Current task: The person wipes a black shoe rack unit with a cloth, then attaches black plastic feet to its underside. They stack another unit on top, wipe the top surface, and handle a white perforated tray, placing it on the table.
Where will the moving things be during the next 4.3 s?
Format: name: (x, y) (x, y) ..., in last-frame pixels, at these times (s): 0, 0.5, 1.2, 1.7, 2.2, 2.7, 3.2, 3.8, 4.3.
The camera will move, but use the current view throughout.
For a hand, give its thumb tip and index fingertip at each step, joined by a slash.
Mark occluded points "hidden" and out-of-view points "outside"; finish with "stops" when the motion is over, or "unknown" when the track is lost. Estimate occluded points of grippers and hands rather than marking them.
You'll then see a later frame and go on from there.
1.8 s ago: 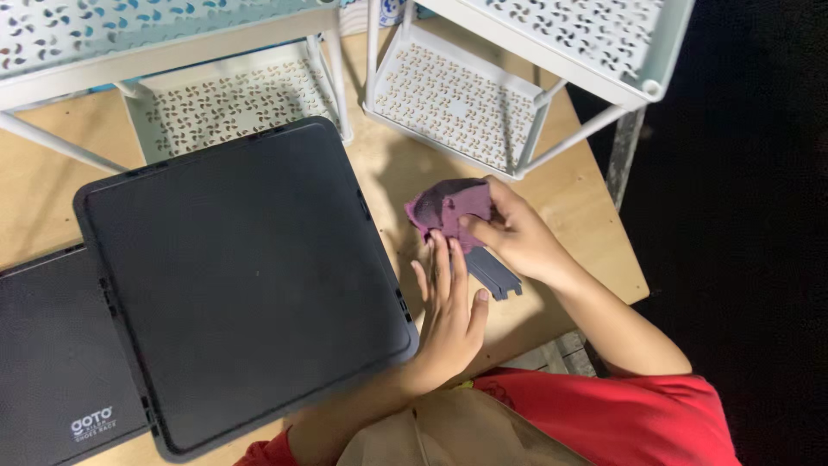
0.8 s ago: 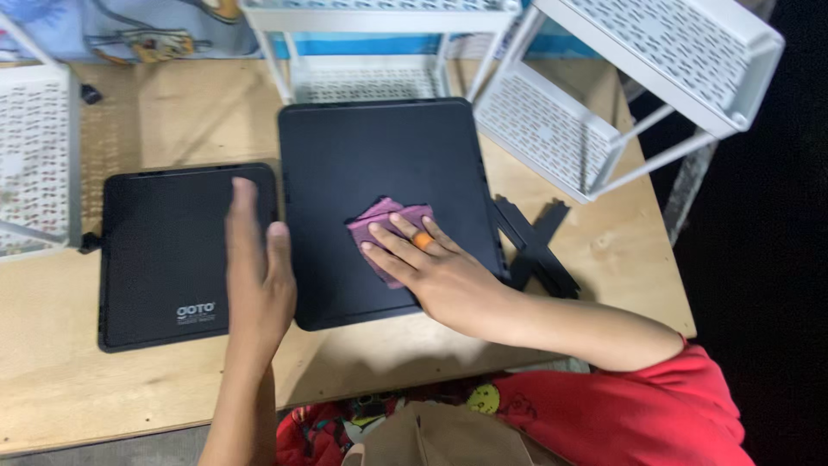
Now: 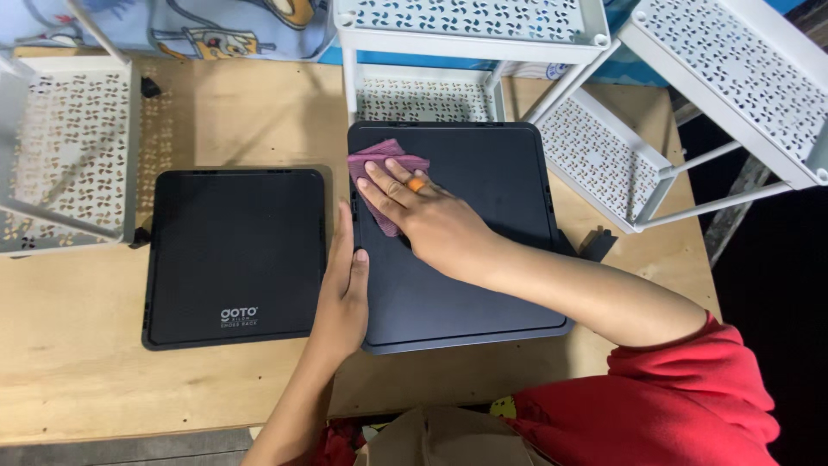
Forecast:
purple cloth: (386, 181) (438, 142) (499, 136) (530, 206) (525, 245) (495, 210) (473, 226) (445, 263) (400, 198)
right hand: (409, 218)/(365, 177) (469, 167)/(418, 131) (516, 167)/(482, 120) (558, 258)/(528, 199) (544, 293)/(509, 239) (503, 260)/(477, 205) (462, 273)/(448, 224) (444, 307)/(420, 256) (387, 232)/(381, 180)

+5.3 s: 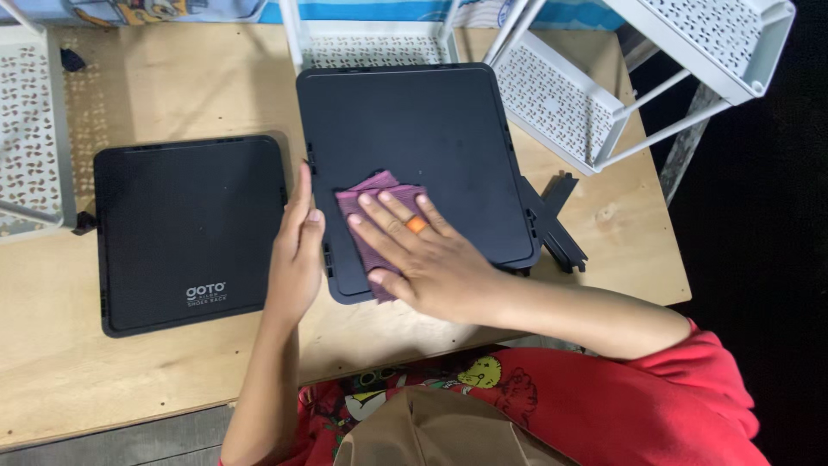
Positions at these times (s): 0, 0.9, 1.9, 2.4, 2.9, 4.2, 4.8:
purple cloth: (380, 227) (462, 96) (397, 220) (336, 135) (447, 90) (515, 213) (506, 212)
left hand: (314, 212)/(303, 166) (319, 214)/(301, 169) (303, 217)/(296, 173) (326, 221)/(308, 177) (323, 214)/(304, 171) (552, 280)/(544, 224) (541, 272)/(526, 229)
right hand: (373, 273)/(355, 214) (443, 120)/(452, 66) (392, 280)/(372, 218) (327, 175)/(310, 121) (435, 111)/(428, 71) (539, 204)/(534, 197) (532, 213)/(536, 195)

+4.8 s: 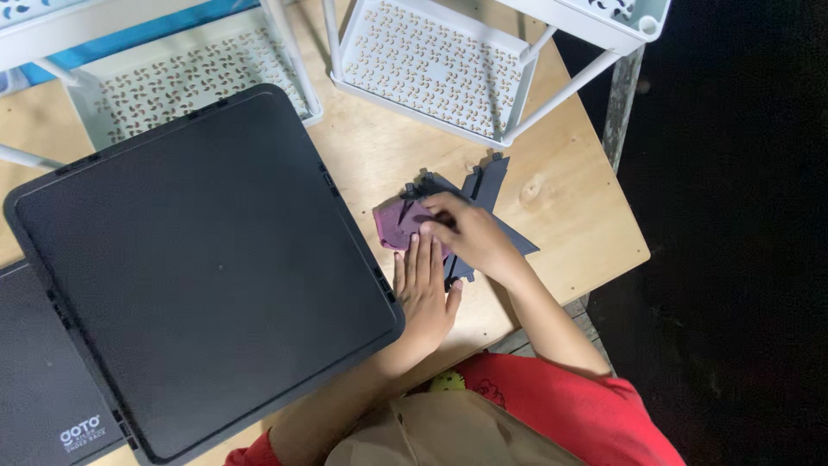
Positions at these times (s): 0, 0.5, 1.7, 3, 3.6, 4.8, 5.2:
black X-shaped plastic support: (472, 214) (472, 218) (445, 218) (189, 173) (202, 105) (119, 75) (156, 70)
left hand: (458, 282)/(432, 239) (462, 280)/(432, 238) (427, 358)/(405, 288) outside/(39, 197) (145, 230)/(54, 178) outside (44, 137)/(38, 105)
right hand: (425, 226)/(428, 202) (457, 231)/(486, 175) (475, 280)/(481, 208) (245, 166)/(167, 134) (203, 107)/(188, 95) (190, 146)/outside (214, 98)/(185, 61)

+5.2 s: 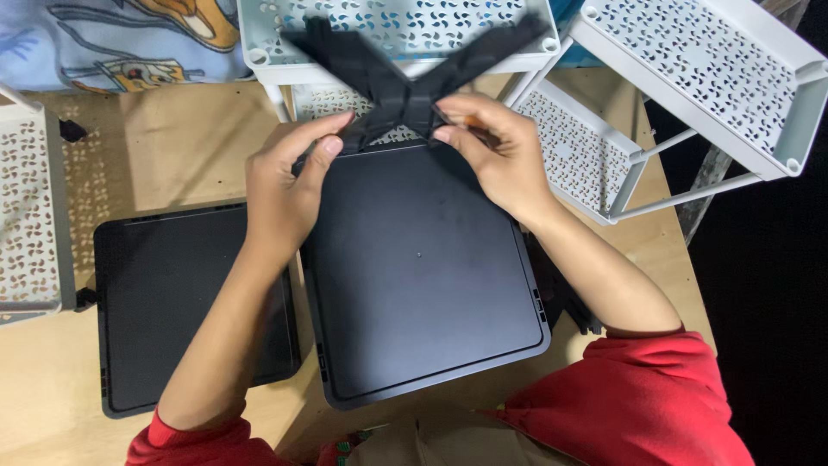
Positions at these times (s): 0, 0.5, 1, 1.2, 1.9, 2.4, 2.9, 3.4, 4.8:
black X-shaped plastic support: (402, 104) (387, 99) (379, 101) (374, 106) (392, 117) (397, 112) (440, 100) (411, 109) (589, 162)
left hand: (337, 139)/(342, 116) (328, 139)/(331, 121) (322, 141)/(327, 122) (322, 140)/(325, 122) (357, 155)/(351, 134) (394, 157)/(400, 148) (360, 194)/(369, 172) (337, 156)/(338, 133) (434, 226)/(431, 169)
right hand: (443, 137)/(444, 108) (422, 125)/(415, 99) (415, 129)/(408, 108) (419, 134)/(410, 110) (447, 128)/(432, 98) (448, 186)/(453, 132) (529, 71)/(509, 70) (493, 74)/(455, 70) (565, 204)/(595, 157)

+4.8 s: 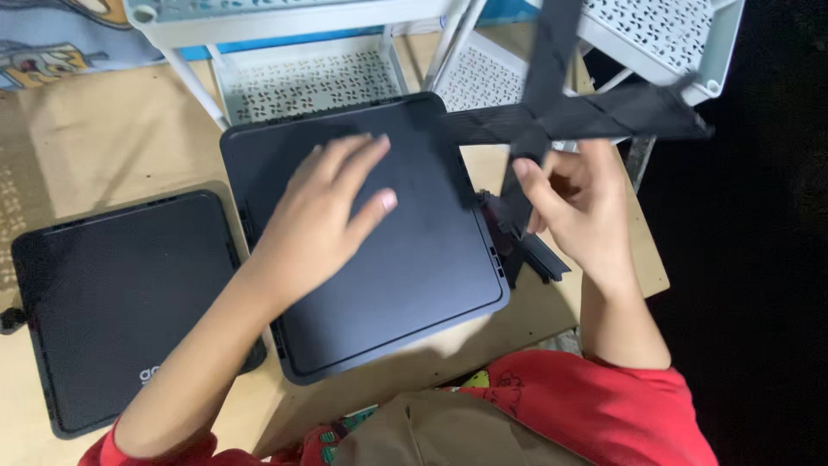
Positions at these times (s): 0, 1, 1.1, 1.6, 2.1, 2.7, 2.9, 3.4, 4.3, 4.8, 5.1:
black X-shaped plastic support: (537, 123) (557, 187) (556, 187) (548, 192) (547, 190) (582, 178) (565, 205) (577, 219) (575, 185) (557, 202) (551, 204)
left hand: (390, 202)/(381, 143) (416, 290)/(414, 227) (418, 288)/(414, 228) (417, 290)/(415, 227) (415, 285)/(412, 223) (415, 285)/(415, 220) (428, 250)/(416, 164) (500, 214)/(499, 183) (450, 348)/(495, 272) (449, 336)/(496, 270) (450, 336)/(498, 271)
right hand: (518, 168)/(542, 118) (531, 217)/(562, 198) (531, 218)/(562, 204) (523, 223)/(545, 217) (517, 217)/(533, 227) (544, 201)/(546, 215) (574, 233)/(570, 224) (723, 229)/(668, 143) (564, 194)/(566, 178) (532, 208)/(525, 176) (527, 214)/(523, 176)

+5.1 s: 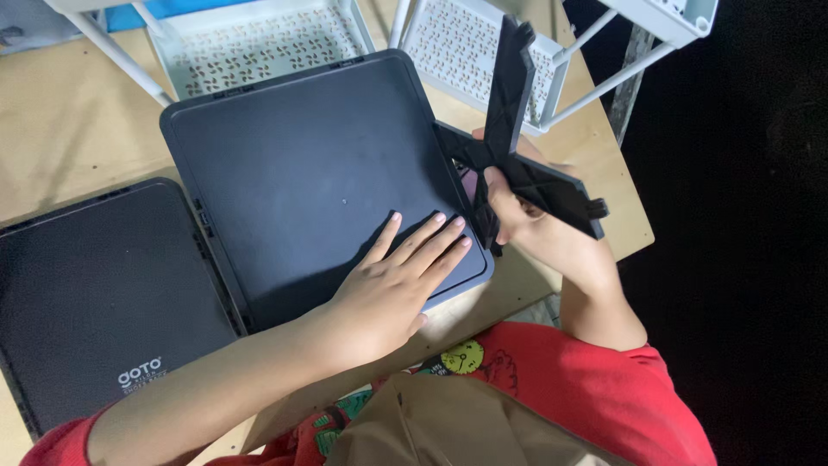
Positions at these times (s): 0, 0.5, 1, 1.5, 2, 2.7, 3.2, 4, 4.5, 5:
black X-shaped plastic support: (505, 207) (505, 207) (505, 207) (505, 207) (513, 213) (590, 212) (656, 282) (419, 272) (262, 112) (236, 24)
left hand: (423, 314)/(465, 240) (399, 320)/(436, 243) (486, 350)/(504, 287) (507, 285)/(503, 230) (510, 279)/(509, 227) (543, 288)/(545, 238) (599, 367)/(623, 319) (392, 324)/(376, 299) (236, 177)/(212, 146) (210, 76)/(188, 46)
right hand: (485, 176)/(477, 134) (468, 196)/(463, 162) (512, 234)/(519, 198) (534, 251)/(548, 207) (527, 247)/(531, 213) (594, 251)/(620, 216) (639, 334)/(644, 271) (444, 298)/(434, 270) (692, 210)/(675, 196) (443, 30)/(433, 8)

